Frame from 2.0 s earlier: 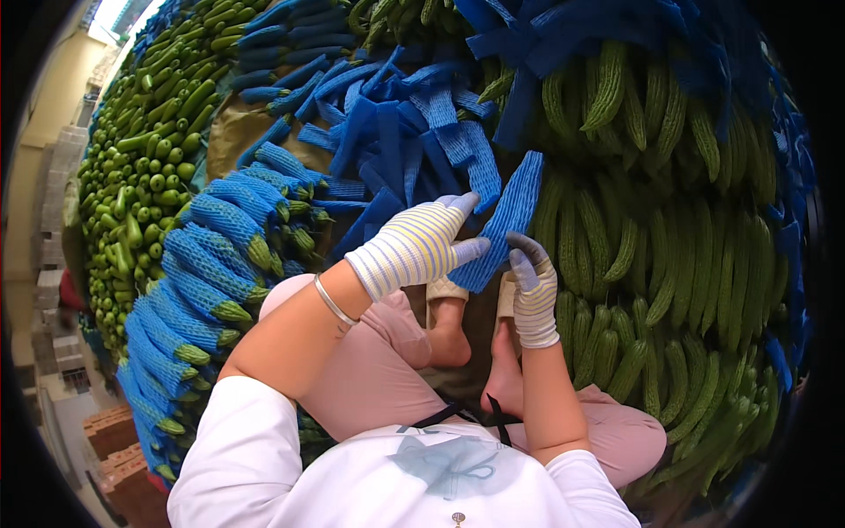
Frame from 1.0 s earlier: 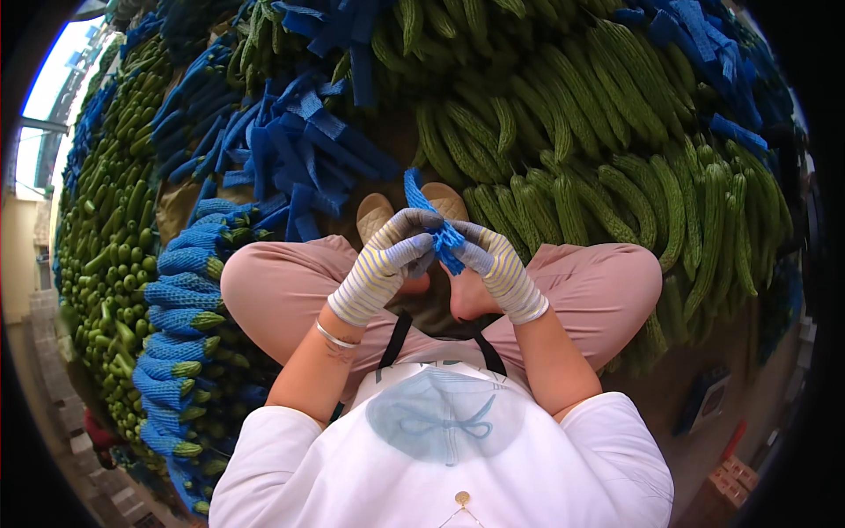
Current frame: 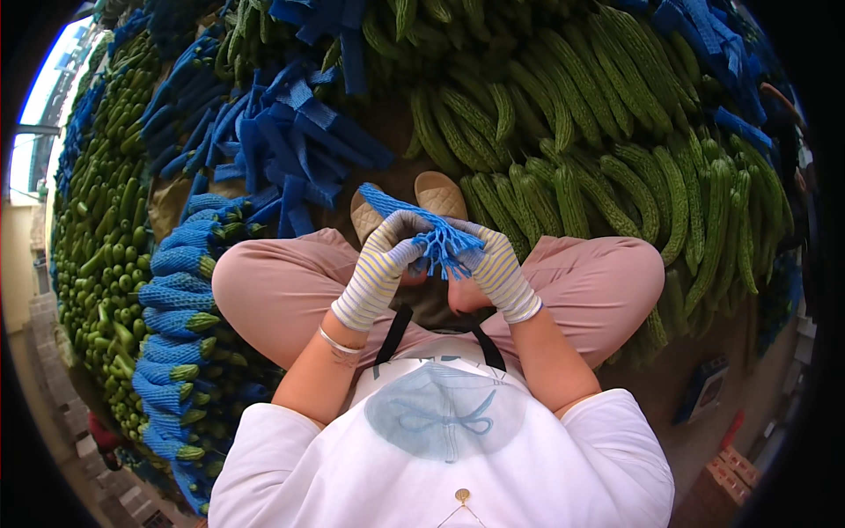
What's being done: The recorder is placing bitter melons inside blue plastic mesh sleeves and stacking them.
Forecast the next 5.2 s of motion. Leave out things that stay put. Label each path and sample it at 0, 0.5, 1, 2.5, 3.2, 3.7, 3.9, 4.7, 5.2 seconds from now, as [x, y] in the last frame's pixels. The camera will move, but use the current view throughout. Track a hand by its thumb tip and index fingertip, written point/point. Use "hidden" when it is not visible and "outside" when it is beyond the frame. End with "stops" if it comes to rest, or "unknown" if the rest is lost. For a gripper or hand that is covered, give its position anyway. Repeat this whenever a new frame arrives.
blue mesh sleeve: [422, 227] [450, 203] [459, 212] [437, 262] [423, 263] [478, 224] [476, 200] [184, 288] [208, 260]
green bitter melon: hidden hidden hidden [573, 172] [483, 164] [474, 230] [476, 204] [194, 287] [217, 262]
left hand: [422, 243]/[426, 229] [447, 257]/[460, 239] [421, 210]/[434, 198] [478, 236]/[479, 186] [475, 229]/[474, 196] [443, 277]/[450, 240] [457, 303]/[452, 251] [146, 316]/[149, 322] [161, 295]/[161, 294]
right hand: [451, 238]/[444, 218] [458, 219]/[456, 212] [441, 236]/[438, 223] [632, 129]/[622, 120] [479, 237]/[478, 223] [521, 167]/[524, 165] [502, 187]/[470, 188] [430, 245]/[426, 194] [442, 246]/[437, 209]

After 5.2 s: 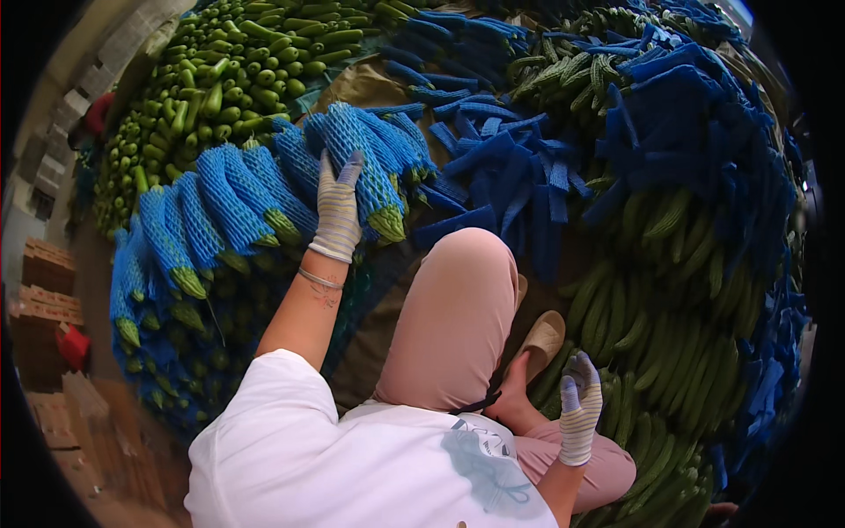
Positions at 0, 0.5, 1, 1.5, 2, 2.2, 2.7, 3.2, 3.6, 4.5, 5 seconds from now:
blue mesh sleeve: [359, 161] [438, 211] [377, 64] [386, 73] stops
green bitter melon: [363, 172] [438, 217] [380, 66] [389, 74] stops
blue mesh sleeve: hidden hidden [556, 195] [556, 195] [559, 224] [637, 259] [643, 357] [567, 181] hidden hidden hidden
bitter melon in blue sleeve: hidden hidden hidden [395, 110] [395, 110] [395, 110] [395, 110] [395, 110] [395, 110] [425, 80] [393, 140]
bitter melon in blue sleeve: hidden hidden hidden hidden hidden hidden hidden [411, 141] [411, 141] [411, 141] [431, 133]
left hand: [361, 155]/[339, 145] [447, 191]/[445, 177] [407, 60]/[392, 65] [531, 216]/[531, 214] [564, 221]/[572, 215] [611, 254]/[650, 240] [550, 253]/[559, 238] [525, 274]/[516, 278] [511, 156]/[511, 161] [432, 92]/[441, 83] [435, 126]/[423, 111]
right hand: [566, 380]/[582, 357] [551, 380]/[564, 358] [558, 379]/[568, 363] [552, 376]/[561, 361] [562, 374]/[572, 359] [606, 342]/[620, 321] [668, 368]/[675, 355] [561, 164]/[559, 162] [534, 168]/[534, 162] [518, 201]/[524, 197] unknown

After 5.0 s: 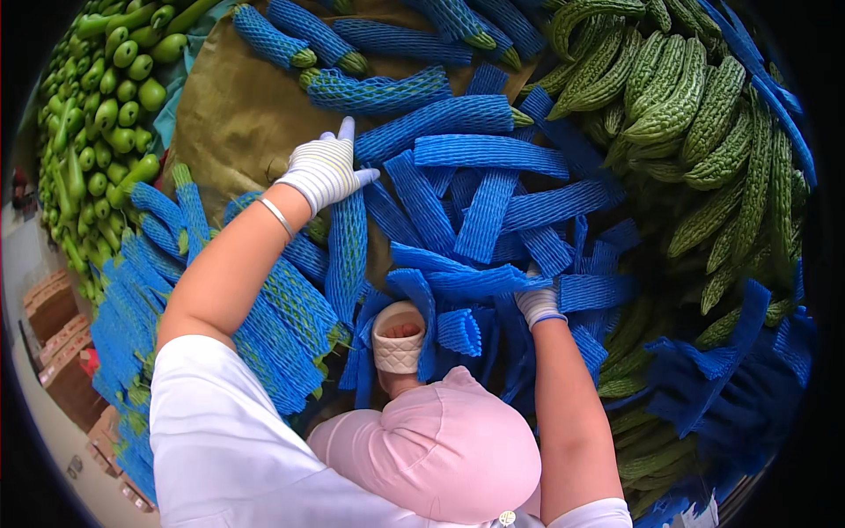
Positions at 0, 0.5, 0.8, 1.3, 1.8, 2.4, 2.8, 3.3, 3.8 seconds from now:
bitter melon in blue sleeve: [346, 244] [317, 200] [333, 194] [306, 145] stops
bitter melon in blue sleeve: [316, 36] [316, 36] [316, 36] [294, 29] [293, 20] [398, 200] stops
bitter melon in blue sleeve: hidden hidden hidden outside outside outside [341, 98] [381, 315] [381, 315]
bitter melon in stretched blue sleeve: [376, 90] [376, 90] [376, 90] [376, 90] [376, 90] [376, 90] [376, 90] [379, 89] [367, 63]
bitter melon in blue sleeve: [458, 17] [458, 17] [458, 17] [458, 17] [458, 17] [458, 17] [458, 17] [458, 17] [436, 6]
left hand: [369, 171]/[347, 120] [286, 142]/[263, 124] [301, 143]/[284, 118] [354, 80]/[345, 26] [311, 68]/[328, 42] [293, 25]/outside [363, 120]/[373, 95] [371, 80]/[389, 59] [476, 37]/[446, 16]

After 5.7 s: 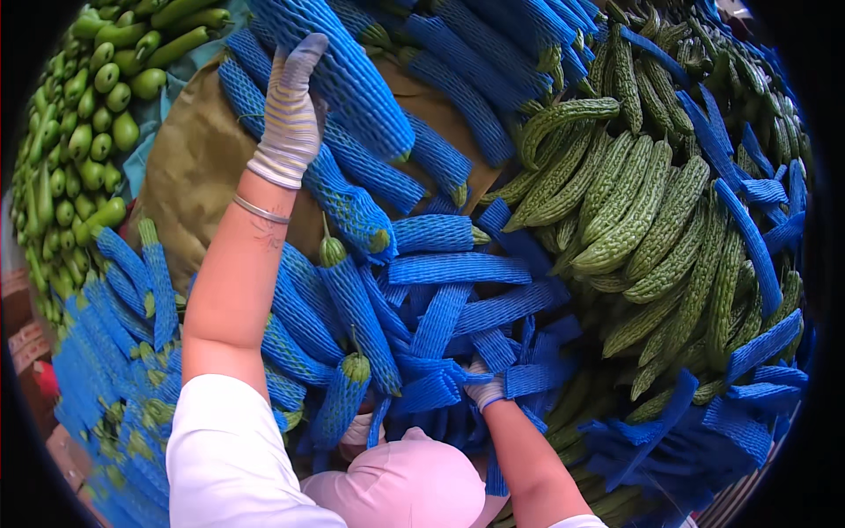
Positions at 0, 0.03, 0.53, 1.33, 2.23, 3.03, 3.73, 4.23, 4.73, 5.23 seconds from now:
bitter melon in blue sleeve: [341, 403] [341, 403] [341, 403] [341, 403] [341, 403] [341, 403] [353, 390] [284, 392] [269, 424] [269, 424]
bitter melon in blue sleeve: [338, 73] [332, 79] [315, 62] [316, 37] [316, 37] [316, 37] hidden hidden hidden hidden
left hand: [334, 46]/[336, 35] [325, 52]/[336, 47] [295, 36]/[296, 36] [484, 125]/[480, 102] [488, 123]/[468, 99] [464, 152]/[457, 115] [352, 394]/[321, 355] [266, 357]/[230, 329] [300, 428]/[305, 401] [209, 384]/[242, 363]
right hand: [455, 361]/[472, 333] [454, 361]/[472, 332] [447, 363]/[471, 337] [456, 364]/[473, 338] [464, 353]/[478, 335] [466, 344]/[478, 331] [464, 352]/[472, 342] [474, 371]/[481, 350] [465, 367]/[472, 348] [464, 364]/[471, 347]

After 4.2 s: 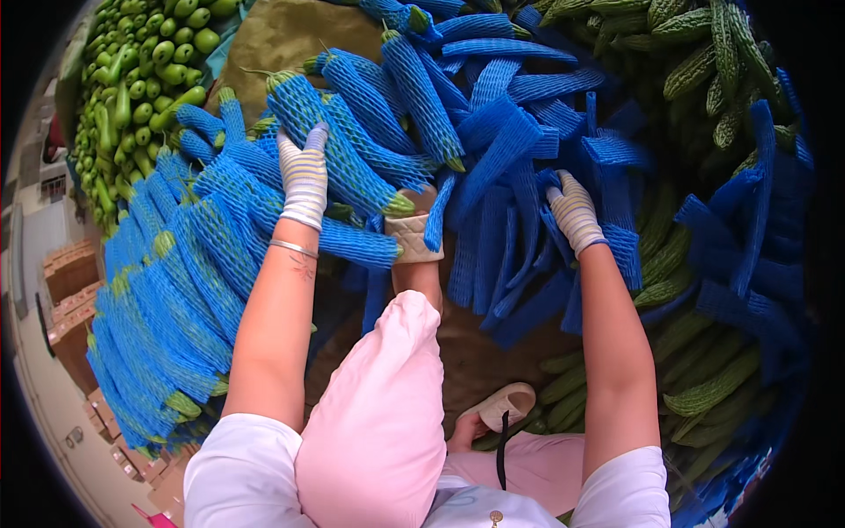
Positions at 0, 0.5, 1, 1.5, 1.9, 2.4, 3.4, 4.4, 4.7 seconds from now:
bitter melon in blue sleeve: [422, 100] [422, 100] [422, 100] [416, 97] [372, 54] [367, 29] stops
bitter melon in blue sleeve: [334, 145] [307, 121] [307, 121] [307, 121] hidden hidden hidden hidden hidden
bunch of blue mesh sleeves: [522, 191] [522, 191] [522, 191] [522, 191] [522, 191] [522, 191] [522, 191] [546, 217] [561, 218]
left hand: [324, 125]/[294, 117] [347, 222]/[357, 173] [258, 154]/[298, 129] [425, 111]/[439, 104] [373, 66]/[415, 33] [408, 168]/[412, 155] [371, 103]/[388, 86] [539, 224]/[546, 191] [544, 246]/[549, 244]
right hand: [550, 184]/[555, 168] [539, 185]/[545, 168] [538, 184]/[544, 168] [534, 184]/[540, 167] stops

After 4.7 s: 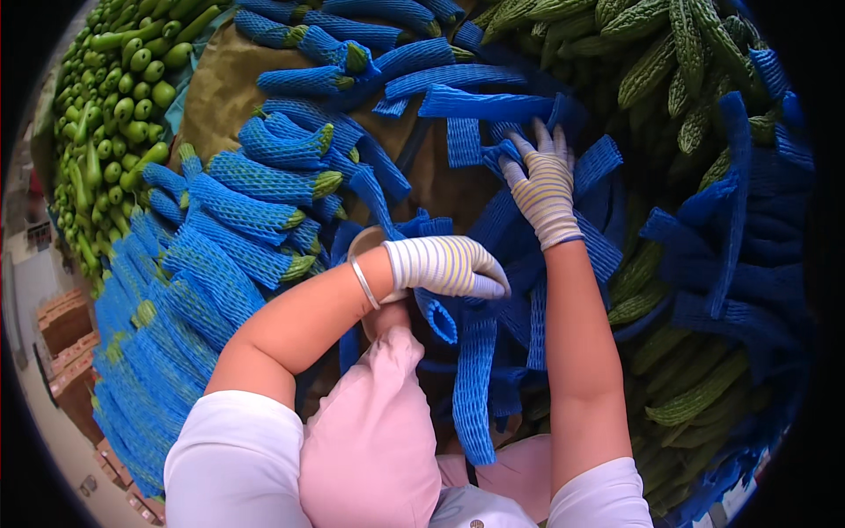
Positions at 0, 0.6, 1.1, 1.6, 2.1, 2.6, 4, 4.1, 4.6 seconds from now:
bitter melon in blue sleeve: [415, 57] [415, 57] [381, 84] [396, 96] [317, 98] hidden hidden hidden hidden
bunch of blue mesh sleeves: [508, 257] [490, 235] [441, 204] [441, 204] [441, 204] [441, 204] [481, 315] [474, 314] [458, 354]
left hand: [498, 282]/[506, 276] [450, 157]/[444, 140] [462, 127]/[463, 113] [413, 124]/[421, 73] [311, 96]/[320, 84] [356, 99]/[358, 79] [428, 243]/[435, 215] [416, 231]/[418, 200] [442, 219]/[435, 187]
right hand: [507, 166]/[512, 138] [497, 215]/[504, 174] [533, 114]/[551, 86] [530, 142]/[539, 127] [522, 120]/[528, 85] [522, 102]/[531, 66] [550, 218]/[558, 183] [519, 208]/[532, 167] [438, 328]/[445, 284]

